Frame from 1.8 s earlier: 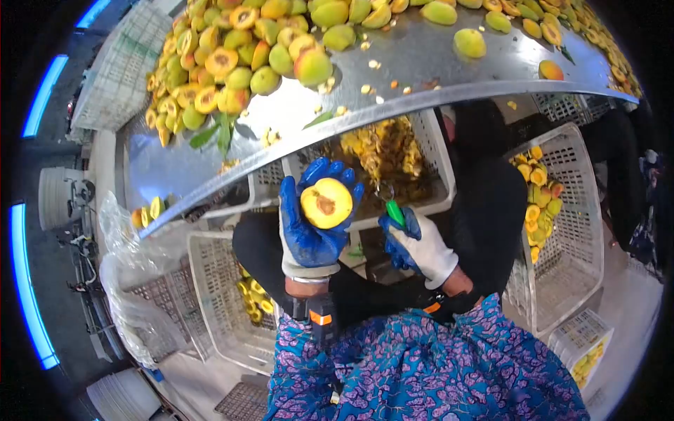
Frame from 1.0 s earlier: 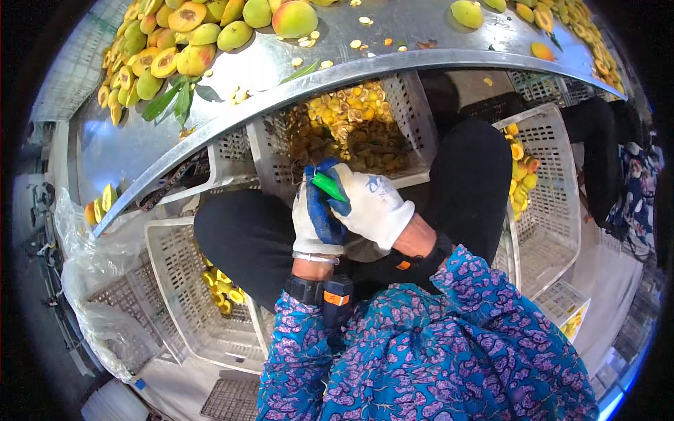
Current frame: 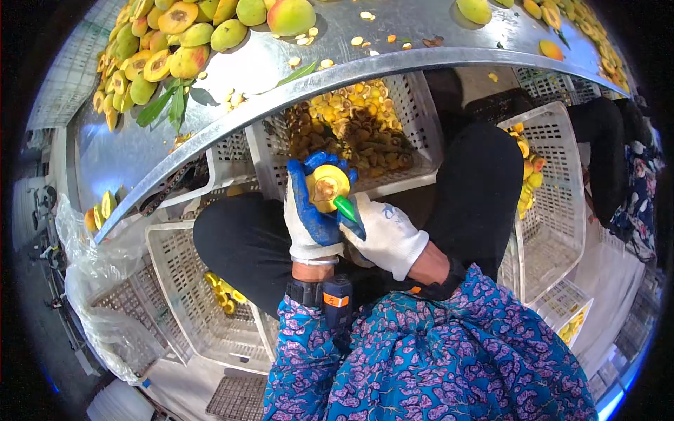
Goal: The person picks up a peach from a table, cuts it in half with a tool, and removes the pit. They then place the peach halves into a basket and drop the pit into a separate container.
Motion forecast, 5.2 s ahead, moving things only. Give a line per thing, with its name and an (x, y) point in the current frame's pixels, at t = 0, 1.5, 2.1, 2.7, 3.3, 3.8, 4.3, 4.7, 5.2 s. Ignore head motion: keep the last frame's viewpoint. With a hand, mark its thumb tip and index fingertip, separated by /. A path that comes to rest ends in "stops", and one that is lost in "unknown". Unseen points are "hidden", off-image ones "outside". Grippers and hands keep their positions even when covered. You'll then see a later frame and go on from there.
green-handled pitting tool: (343, 206) (360, 223) (378, 173) (378, 186) (379, 200) (392, 176) (340, 211) (335, 220) (346, 227)
yellow peach half: (329, 187) (349, 210) (339, 182) hidden hidden hidden hidden hidden hidden
green and red peach half: (291, 16) (291, 16) (291, 16) (291, 16) (280, 7) (305, 182) (317, 195) (322, 200) (330, 210)
peach pit: hidden hidden hidden hidden hidden (309, 183) (317, 197) (319, 203) (330, 212)
left hand: (289, 169)/(320, 158) (331, 165)/(358, 190) (311, 150)/(330, 153) (145, 227)/(124, 214) (314, 5)/outside (261, 166)/(303, 139) (279, 179)/(314, 158) (287, 175)/(321, 170) (309, 179)/(342, 189)
right hand: (342, 224)/(356, 212) (370, 229)/(362, 252) (383, 186)/(370, 201) (369, 201)/(368, 209) (374, 214)/(377, 213) (383, 207)/(386, 198) (341, 237)/(357, 219) (335, 243)/(341, 226) (347, 247)/(347, 261)

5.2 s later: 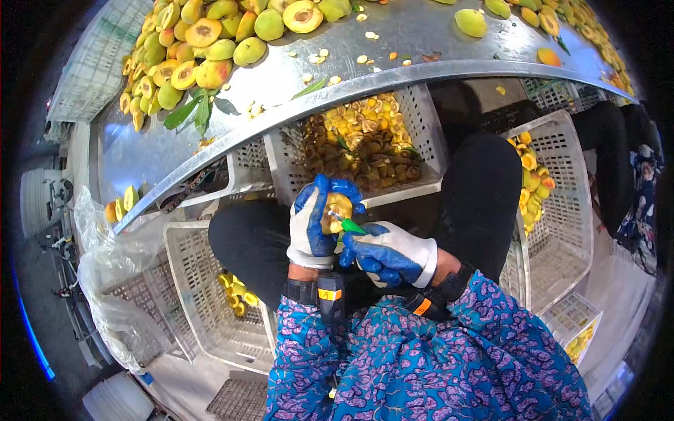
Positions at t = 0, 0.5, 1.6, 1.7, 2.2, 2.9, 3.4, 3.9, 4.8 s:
green-handled pitting tool: (350, 225) (349, 225) (366, 194) (376, 175) (388, 185) (380, 196) (384, 183) (351, 214) (354, 225)
green and red peach half: (337, 212) (337, 213) (341, 192) (333, 190) hidden hidden hidden hidden hidden
small yellow-green peach half: (250, 52) (250, 52) (250, 52) (250, 52) (250, 52) (255, 49) (313, 177) (331, 200) (338, 214)
peach pit: (336, 212) (337, 213) (353, 181) (369, 163) hidden hidden hidden hidden hidden
left hand: (318, 181)/(348, 191) (323, 181)/(348, 191) (317, 162)/(336, 166) (309, 163)/(331, 165) (149, 242)/(148, 234) (267, 49)/(247, 39) (274, 161)/(310, 140) (298, 181)/(327, 169) (318, 179)/(349, 195)
right hand: (349, 243)/(349, 257) (351, 238)/(351, 258) (379, 202)/(371, 222) (379, 190)/(369, 203) (388, 199)/(400, 194) (380, 208)/(393, 201) (377, 206)/(386, 198) (350, 237)/(360, 224) (355, 241)/(353, 257)

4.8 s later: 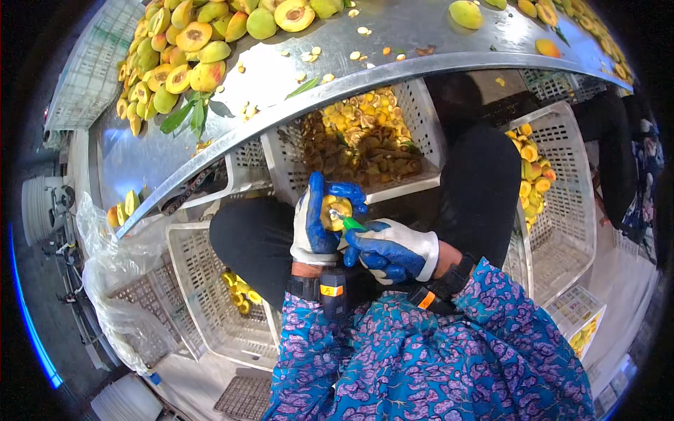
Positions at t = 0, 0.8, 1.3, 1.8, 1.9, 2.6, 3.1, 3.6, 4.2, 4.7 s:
green-handled pitting tool: (351, 223) (354, 229) (348, 224) (352, 218) (355, 209) (385, 197) (378, 191) (384, 165) (357, 182) (385, 159)
small yellow-green peach half: (336, 213) (341, 219) (339, 210) (340, 206) (344, 195) hidden hidden hidden hidden hidden
large red-blushed peach half: (206, 76) (206, 76) (206, 76) (206, 76) (206, 76) (206, 76) (222, 97) (251, 137) (333, 179) (327, 182)
sprig of green leaves: (186, 117) (186, 117) (186, 117) (186, 117) (186, 117) (186, 117) (226, 135) (297, 170) hidden hidden
left hand: (313, 178)/(346, 194) (336, 178)/(356, 201) (321, 176)/(346, 182) (324, 169)/(350, 171) (320, 162)/(343, 161) (149, 233)/(145, 227) (223, 71)/(197, 63) (198, 127)/(249, 95) (316, 171)/(329, 154) (290, 167)/(321, 153)
right hand: (352, 240)/(351, 255) (358, 241)/(356, 264) (358, 230)/(349, 253) (369, 225)/(357, 243) (371, 214)/(360, 231) (381, 207)/(392, 207) (374, 203)/(389, 197) (375, 186)/(379, 188) (341, 206)/(343, 202) (378, 179)/(393, 167)

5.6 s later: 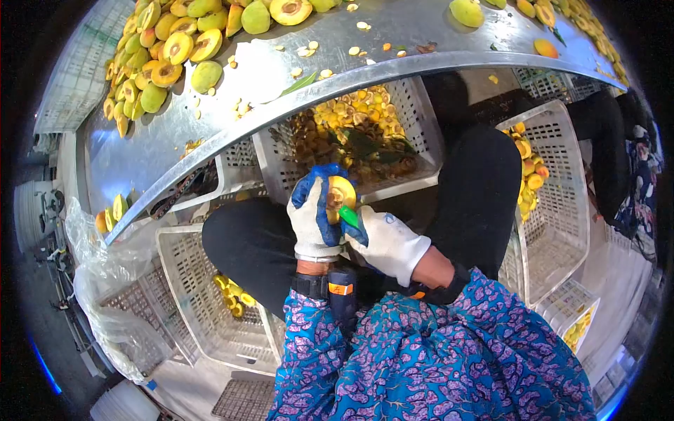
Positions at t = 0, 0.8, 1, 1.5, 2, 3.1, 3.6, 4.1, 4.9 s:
green-handled pitting tool: (348, 215) (358, 218) (358, 222) (360, 222) (359, 212) (358, 205) (358, 207) (360, 211) (380, 175)
large red-blushed peach half: (339, 198) (344, 205) (346, 211) (350, 209) (351, 198) (351, 194) (355, 191) (353, 195) (324, 178)
left hand: (321, 176)/(332, 171) (329, 175)/(356, 181) (331, 180)/(356, 185) (337, 173)/(361, 182) (330, 169)/(352, 165) (329, 171)/(348, 163) (325, 172)/(345, 159) (337, 179)/(350, 163) (286, 163)/(314, 148)
right hand: (345, 235)/(356, 225) (366, 229)/(358, 251) (367, 230)/(357, 252) (377, 229)/(358, 246) (373, 219)/(365, 241) (367, 213)/(362, 237) (374, 212)/(361, 234) (375, 216)/(367, 238) (380, 188)/(375, 194)

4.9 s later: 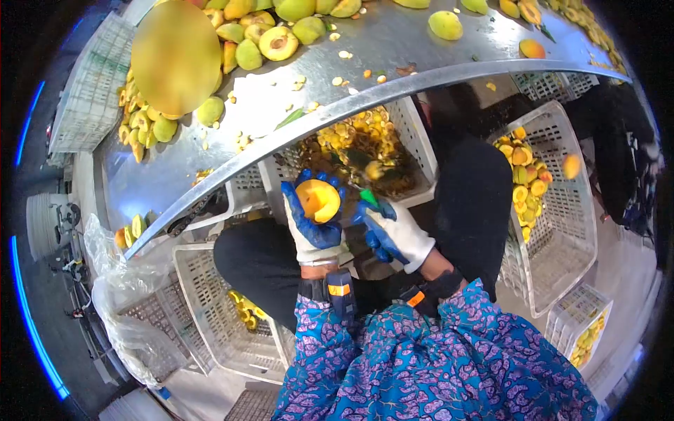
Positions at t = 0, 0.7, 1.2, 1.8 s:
green-handled pitting tool: (368, 197) (368, 213) (368, 203) (343, 231)
yellow-green peach half: (210, 111) (206, 107) (195, 144) (322, 217)
left hand: (282, 190)/(307, 175) (196, 117)/(176, 120) (178, 151)/(203, 121) (292, 208)/(321, 192)
right hand: (367, 208)/(365, 214) (366, 226)/(378, 219) (363, 221)/(374, 215) (342, 253)/(354, 237)

